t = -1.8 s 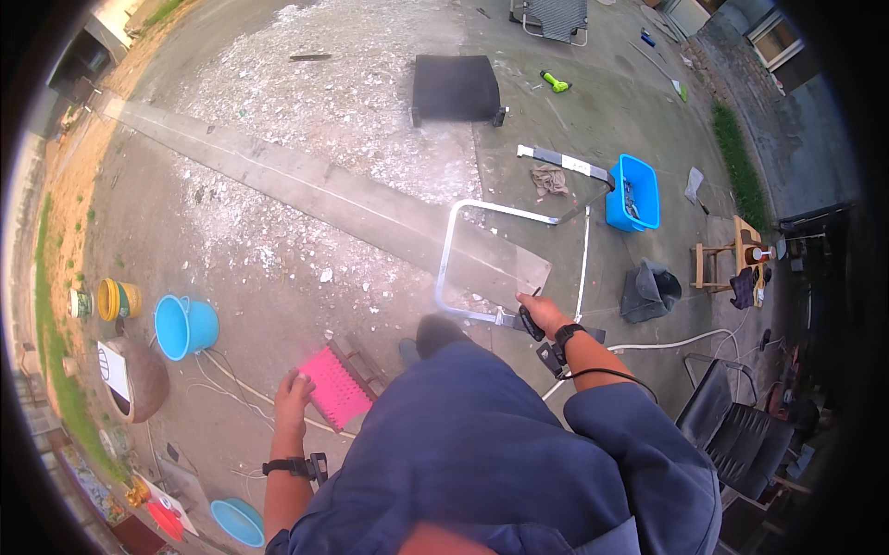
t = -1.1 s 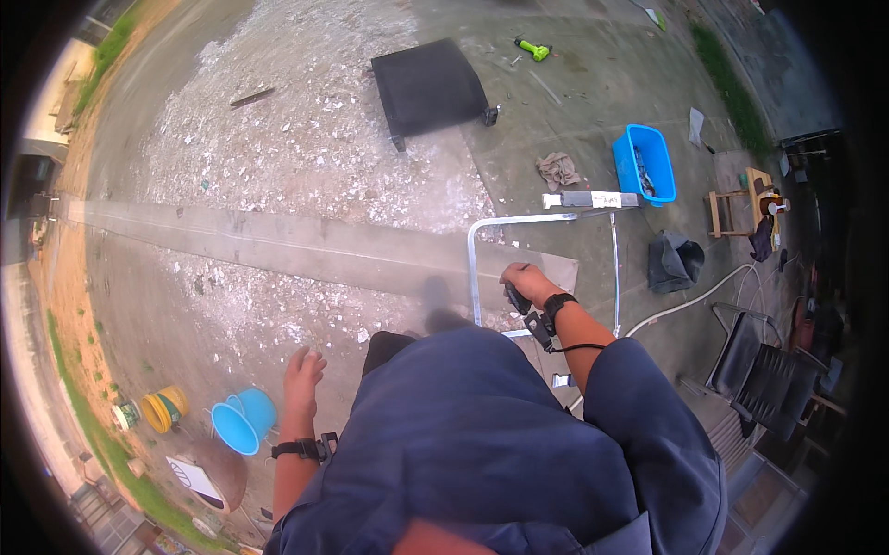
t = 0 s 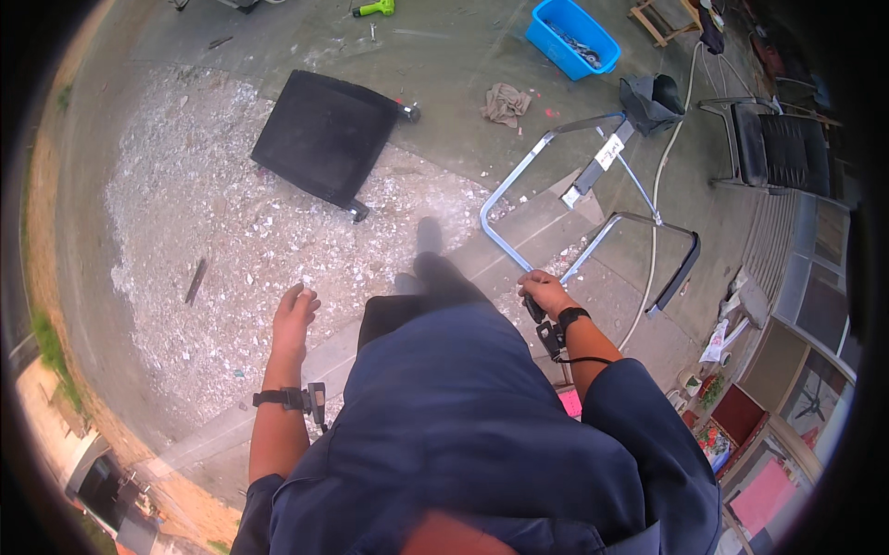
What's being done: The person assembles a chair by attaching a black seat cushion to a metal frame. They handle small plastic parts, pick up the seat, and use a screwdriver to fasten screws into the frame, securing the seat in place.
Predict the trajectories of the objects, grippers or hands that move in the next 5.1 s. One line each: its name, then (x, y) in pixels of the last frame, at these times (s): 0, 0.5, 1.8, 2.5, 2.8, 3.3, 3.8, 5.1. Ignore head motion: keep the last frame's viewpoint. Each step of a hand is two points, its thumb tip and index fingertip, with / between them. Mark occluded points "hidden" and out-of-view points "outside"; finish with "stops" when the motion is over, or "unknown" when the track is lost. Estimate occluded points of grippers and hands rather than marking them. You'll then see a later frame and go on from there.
black chair backrest with metal brackets: (325, 139) (325, 139) (326, 139) (299, 61) (339, 40) (445, 67) (538, 234) (597, 398)
small black screwdriver tool: (533, 308) (492, 291) (475, 296) (482, 230) (498, 248) (534, 291) (585, 357) hidden
left hand: (306, 290)/(303, 286) (281, 223)/(281, 229) (293, 170)/(297, 168) (335, 111)/(327, 101) (381, 124)/(362, 118) (499, 215)/(458, 174) (400, 129)/(379, 101) (601, 427)/(605, 348)
right hand: (521, 282)/(519, 284) (486, 271)/(482, 267) (474, 285)/(471, 283) (472, 216)/(464, 204) (385, 127)/(398, 98) (442, 144)/(469, 135) (568, 342)/(583, 318) (647, 430)/(655, 419)

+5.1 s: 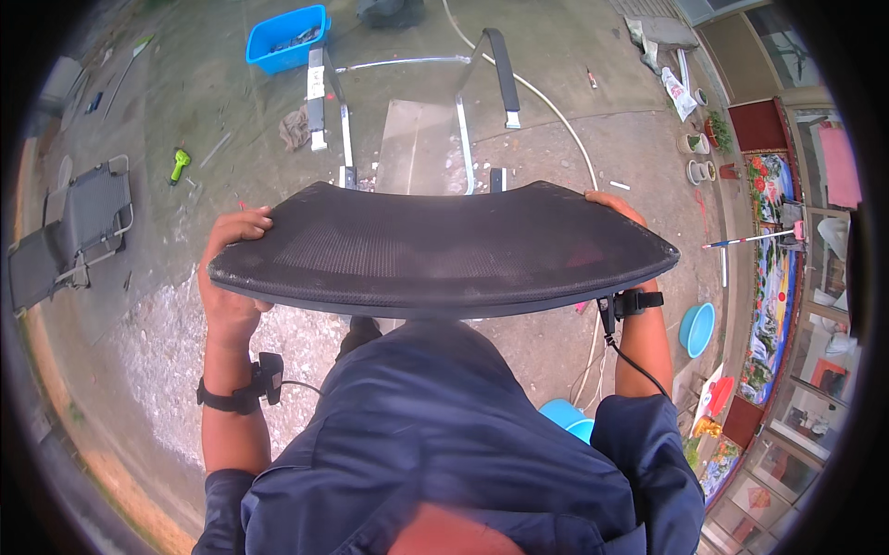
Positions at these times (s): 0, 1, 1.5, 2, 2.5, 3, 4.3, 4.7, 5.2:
black chair backrest with metal brackets: (442, 253) (411, 145) (417, 104) (416, 63) (440, 49) (452, 68) (442, 75) (445, 127) (441, 132)
left hand: (279, 294)/(259, 230) (254, 168)/(236, 119) (282, 109)/(254, 73) (231, 64)/(222, 48) (193, 60)/(198, 49) (234, 70)/(233, 54) (242, 77)/(239, 54) (294, 134)/(271, 105) (296, 145)/(271, 117)
right hand: (598, 219)/(593, 200) (621, 123)/(607, 112) (609, 87)/(598, 76) (592, 75)/(587, 53) (587, 71)/(582, 46) (588, 79)/(584, 57) (596, 86)/(588, 71) (574, 130)/(570, 115) (569, 130)/(564, 115)

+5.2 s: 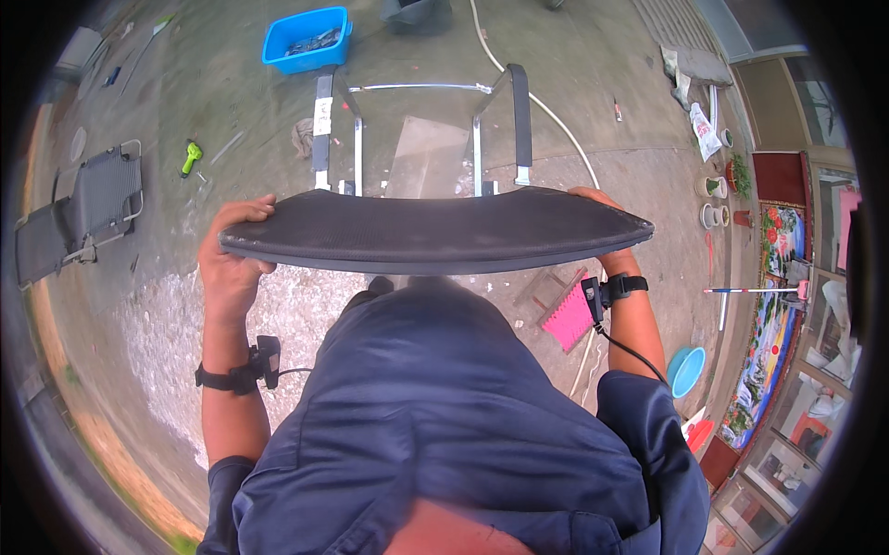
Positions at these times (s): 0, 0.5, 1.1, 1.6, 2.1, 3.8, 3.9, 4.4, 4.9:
black chair backrest with metal brackets: (435, 230) (438, 263) (288, 289) (256, 306) (261, 295) (312, 198) (336, 204) hidden hidden
small black screwdriver tool: hidden hidden (487, 278) (325, 325) (341, 311) hidden hidden hidden hidden
left hand: (287, 264)/(264, 214) (345, 323)/(310, 273) (312, 347)/(290, 334) (284, 346)/(276, 329) (294, 317)/(284, 301) (235, 236)/(233, 236) (239, 234)/(237, 233) (247, 225)/(245, 224) (242, 211)/(242, 212)
right hand: (575, 213)/(573, 197) (558, 229)/(550, 214) (461, 283)/(467, 241) (328, 322)/(302, 304) (335, 309)/(325, 294) (281, 223)/(284, 211) (298, 226)/(307, 210) unknown

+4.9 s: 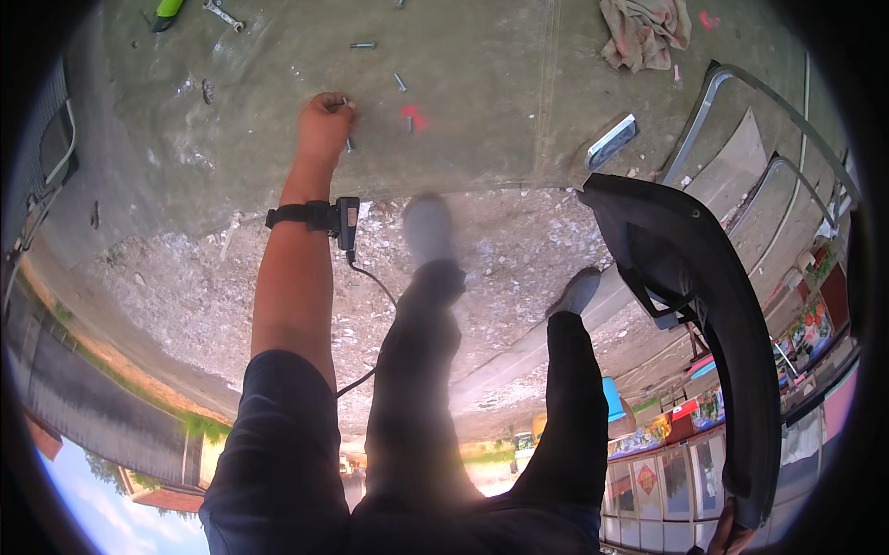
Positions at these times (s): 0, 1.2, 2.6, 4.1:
handful of metal screws: (344, 105) (369, 187) (406, 143) (355, 66)
left hand: (352, 104)/(346, 101) (364, 184)/(361, 172) (405, 151)/(402, 137) (364, 69)/(348, 66)

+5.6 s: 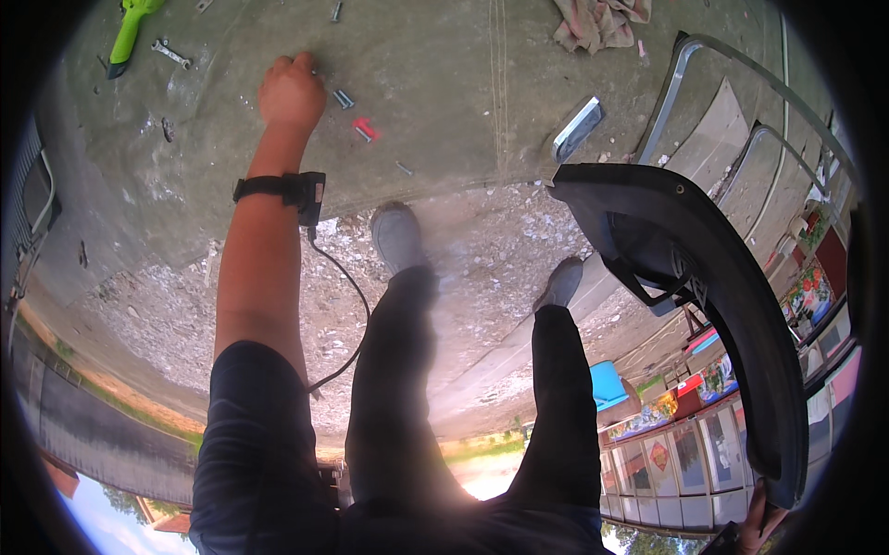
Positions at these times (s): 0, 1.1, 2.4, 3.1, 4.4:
black chair backrest with metal brackets: (715, 284) (723, 296) (726, 320) (712, 275) (728, 408)
handful of metal screws: (313, 72) (340, 90) (387, 125) hidden (344, 482)
left hand: (315, 79)/(310, 66) (348, 94)/(330, 91) (387, 136)/(386, 122) (337, 109)/(316, 77) (336, 485)/(345, 465)
right hand: (763, 488)/(767, 479) (757, 494)/(776, 471) (740, 486)/(757, 465) (771, 482)/(778, 467) (743, 464)/(754, 455)

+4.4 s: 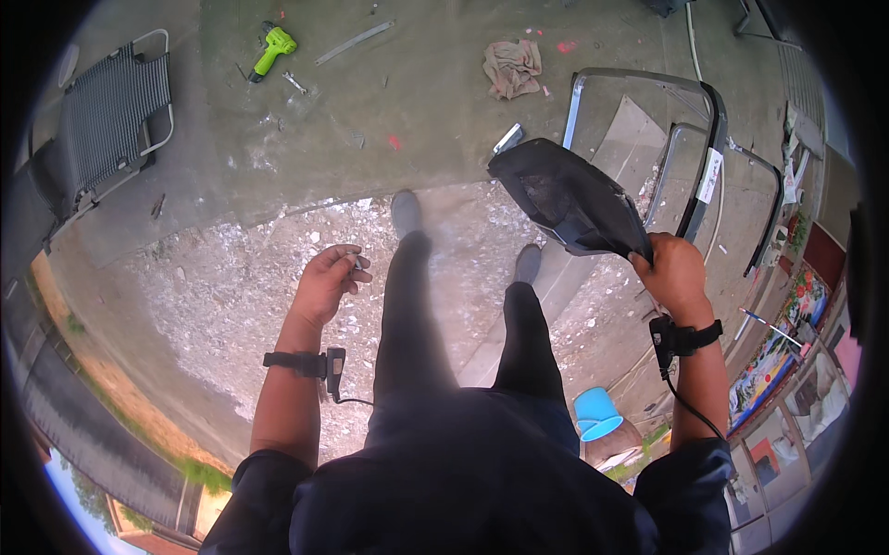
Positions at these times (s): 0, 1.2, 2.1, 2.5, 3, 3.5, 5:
black chair backrest with metal brackets: (572, 201) (713, 365) (736, 351) (738, 336) (756, 323) (772, 334) (764, 343)
small black screwdriver tool: hidden (717, 417) (746, 423) (758, 405) (780, 396) (790, 387) (778, 404)
handful of metal screws: (357, 264) hidden hidden hidden hidden hidden (619, 246)
left hand: (353, 258)/(361, 252) (564, 303)/(560, 300) (651, 303)/(640, 271) (643, 300)/(633, 269) (659, 278)/(645, 243) (640, 298)/(636, 280) (634, 243)/(627, 239)
right hand: (638, 260)/(650, 257) (715, 409)/(723, 397) (748, 407)/(758, 394) (761, 389)/(765, 377) (778, 382)/(784, 369) (786, 374)/(791, 362) (775, 390)/(780, 374)

